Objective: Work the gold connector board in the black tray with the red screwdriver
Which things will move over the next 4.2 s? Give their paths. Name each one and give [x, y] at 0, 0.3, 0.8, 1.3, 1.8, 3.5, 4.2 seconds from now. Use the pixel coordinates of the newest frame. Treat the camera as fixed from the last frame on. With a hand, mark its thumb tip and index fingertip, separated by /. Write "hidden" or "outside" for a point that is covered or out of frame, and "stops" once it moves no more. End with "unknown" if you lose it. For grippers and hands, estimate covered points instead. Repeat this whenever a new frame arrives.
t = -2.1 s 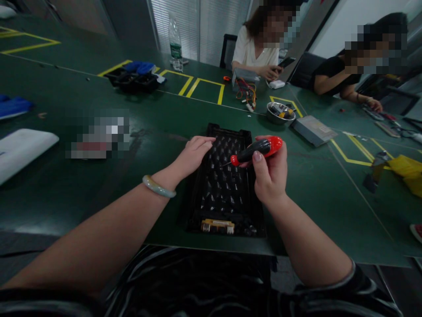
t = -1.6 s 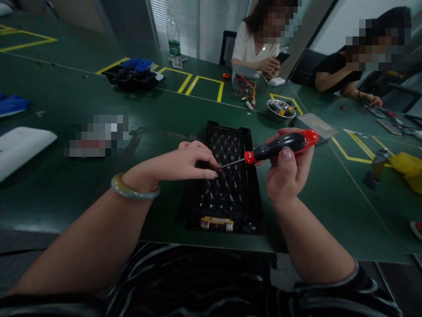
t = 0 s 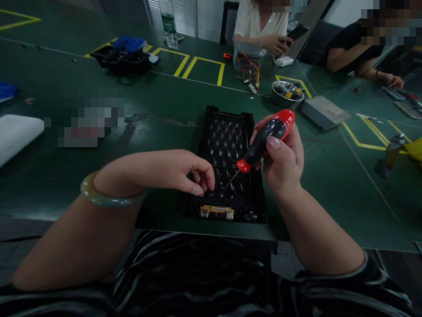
red and black screwdriver: [262, 143] [263, 144] [263, 143] [263, 143] [282, 142] [245, 172] [240, 163]
left hand: [202, 192]/[210, 191] [206, 202]/[214, 198] [206, 201]/[210, 198] [207, 200]/[209, 197] [210, 195]/[211, 196] [206, 197]/[209, 197] [204, 198]/[207, 202]
right hand: [268, 138]/[256, 120] [267, 135]/[255, 121] [272, 139]/[257, 129] [266, 141]/[257, 127] [295, 143]/[277, 127] [234, 203]/[247, 135] [226, 198]/[234, 133]

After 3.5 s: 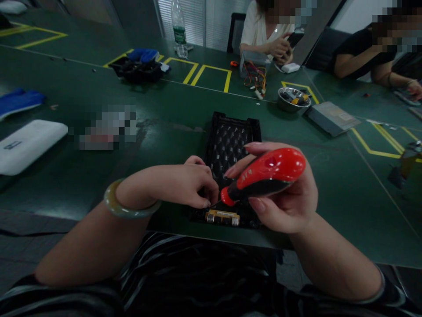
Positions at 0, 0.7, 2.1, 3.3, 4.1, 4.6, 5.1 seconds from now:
red and black screwdriver: [254, 180] [248, 171] [287, 131] [315, 132] [324, 134] [311, 141] [308, 140]
left hand: [212, 202]/[215, 202] [211, 203]/[213, 207] [218, 204]/[217, 205] [229, 194]/[234, 193] [233, 199]/[238, 204] [239, 211]/[237, 213] [239, 207]/[237, 209]
right hand: [242, 209]/[257, 145] [233, 204]/[242, 142] [266, 150]/[296, 111] [315, 141]/[321, 105] [328, 141]/[322, 106] [318, 150]/[302, 121] [314, 151]/[308, 110]

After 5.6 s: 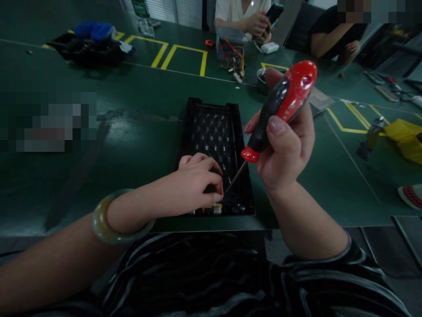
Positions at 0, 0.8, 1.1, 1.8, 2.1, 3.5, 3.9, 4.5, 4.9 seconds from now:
red and black screwdriver: [275, 114] [257, 142] [255, 153] [258, 155] [254, 155] [278, 111] [285, 111] [275, 122] [262, 120]
left hand: [222, 197]/[218, 198] [218, 195]/[220, 196] [219, 194]/[217, 196] [218, 198]/[219, 200] [218, 197]/[219, 197] [215, 167]/[219, 151] [219, 166]/[221, 165] [213, 167]/[217, 165] [224, 187]/[223, 188]
right hand: [276, 122]/[271, 87] [261, 174]/[248, 115] [235, 191]/[235, 139] [239, 207]/[237, 155] [230, 195]/[216, 149] [269, 109]/[277, 100] [283, 104]/[284, 100] [251, 135]/[264, 113] [242, 137]/[252, 112]

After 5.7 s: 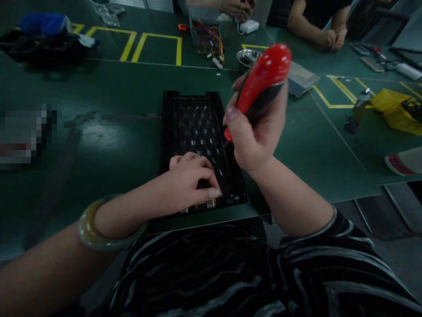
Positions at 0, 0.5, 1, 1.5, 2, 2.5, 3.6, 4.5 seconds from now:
red and black screwdriver: [254, 92] [285, 101] [289, 120] [290, 113] [283, 115] hidden [243, 142] [292, 85]
left hand: [219, 192]/[215, 193] [219, 190]/[218, 192] [218, 190]/[218, 191] [219, 198]/[218, 196] [218, 195]/[219, 194] [219, 198]/[220, 195] [222, 206]/[222, 196] [217, 188]/[223, 165]
right hand: [228, 110]/[245, 82] [257, 139]/[255, 116] [238, 167]/[229, 136] [259, 172]/[229, 126] unknown

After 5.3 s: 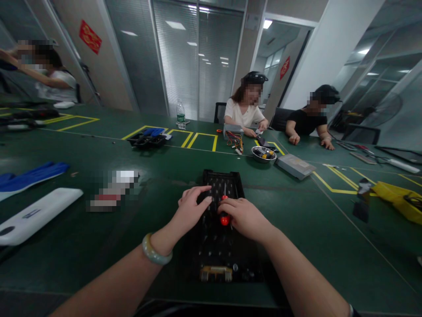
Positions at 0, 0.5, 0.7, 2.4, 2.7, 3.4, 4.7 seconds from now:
red and black screwdriver: [225, 209] [225, 210] [225, 210] hidden [321, 222] stops
black tray with gold connector board: [224, 222] [224, 222] [224, 223] hidden [340, 242] stops
left hand: [209, 197]/[210, 189] [203, 191]/[201, 183] [202, 189]/[200, 183] [201, 187]/[201, 184] [201, 187]/[201, 184] [203, 189]/[202, 185] [205, 191]/[202, 186]
right hand: [233, 216]/[219, 214] [237, 205]/[230, 192] [242, 205]/[247, 200] unknown

